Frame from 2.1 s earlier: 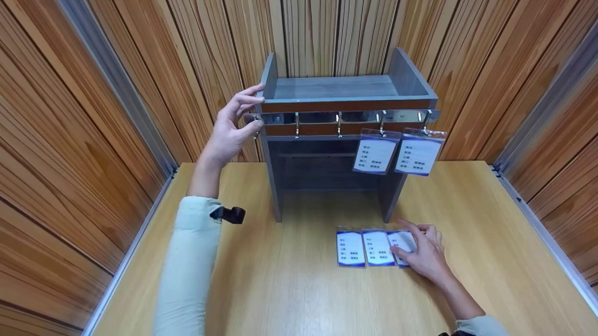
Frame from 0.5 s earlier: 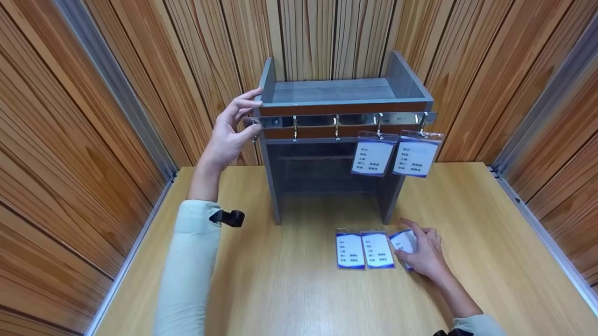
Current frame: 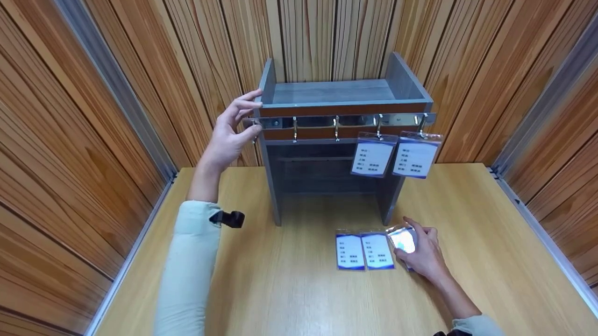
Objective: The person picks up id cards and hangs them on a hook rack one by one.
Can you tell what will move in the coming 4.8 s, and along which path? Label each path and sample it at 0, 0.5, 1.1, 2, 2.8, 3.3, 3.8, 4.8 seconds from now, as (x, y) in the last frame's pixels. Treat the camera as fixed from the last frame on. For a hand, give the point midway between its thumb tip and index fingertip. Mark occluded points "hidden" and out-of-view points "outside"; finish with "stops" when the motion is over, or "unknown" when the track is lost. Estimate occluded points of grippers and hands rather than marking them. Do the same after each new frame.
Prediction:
blue and white ID card in clear sleeve: (406, 247) (406, 247) (405, 243) (394, 239) (368, 227) (350, 218) (339, 210) (335, 182)
right hand: (404, 236) (404, 236) (404, 233) (393, 229) (367, 218) (348, 208) (336, 200) (334, 169)

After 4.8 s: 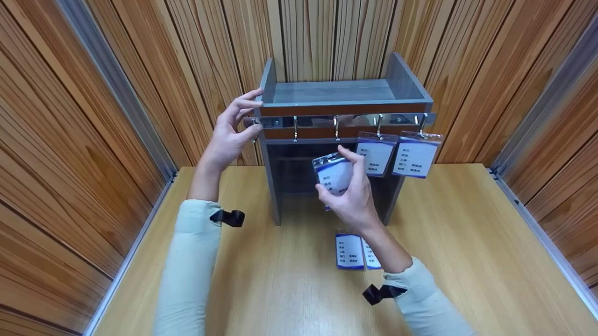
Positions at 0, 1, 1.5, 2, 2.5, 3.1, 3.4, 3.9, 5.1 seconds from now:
blue and white ID card in clear sleeve: (335, 181) (340, 165) (340, 164) (339, 163) (338, 160) stops
right hand: (334, 168) (340, 155) (338, 154) (336, 154) (336, 153) (340, 155) (340, 161) (343, 171) (350, 202)

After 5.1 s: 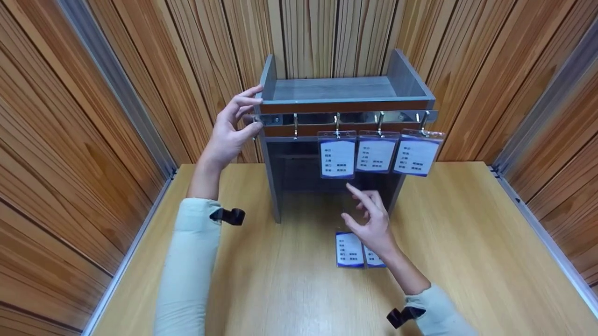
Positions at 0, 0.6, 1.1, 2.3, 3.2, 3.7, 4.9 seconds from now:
right hand: (350, 200) (357, 217) (369, 225) (373, 234) stops

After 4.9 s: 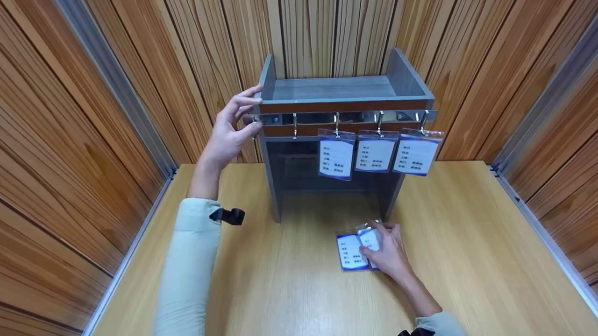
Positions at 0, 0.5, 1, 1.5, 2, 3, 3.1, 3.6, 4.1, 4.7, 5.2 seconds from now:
blue and white ID card in clear sleeve: (374, 245) (373, 245) (368, 245) (355, 249) (341, 244) (323, 233) (321, 232) (313, 222) (306, 206) (303, 186) (300, 173)
right hand: (369, 236) (369, 235) (363, 236) (350, 238) (337, 235) (320, 224) (319, 223) (312, 213) (305, 197) (303, 177) (299, 163)

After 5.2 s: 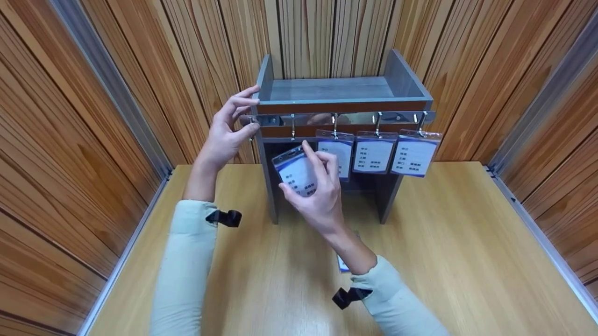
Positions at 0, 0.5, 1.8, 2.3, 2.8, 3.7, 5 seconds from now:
blue and white ID card in clear sleeve: (298, 175) (298, 164) (297, 161) stops
right hand: (297, 165) (297, 154) (294, 151) (294, 150) (296, 157) (298, 170) (307, 195)

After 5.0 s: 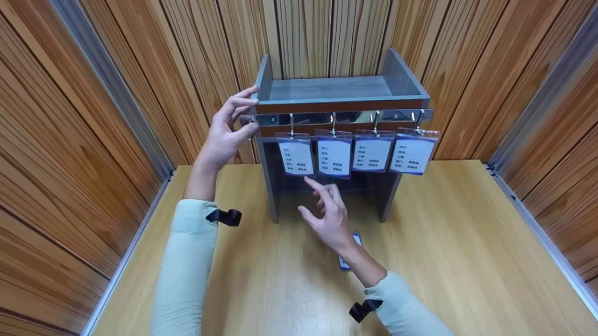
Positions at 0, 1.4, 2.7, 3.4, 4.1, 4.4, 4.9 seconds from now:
right hand: (307, 194) (328, 228) (348, 233) (344, 238) stops

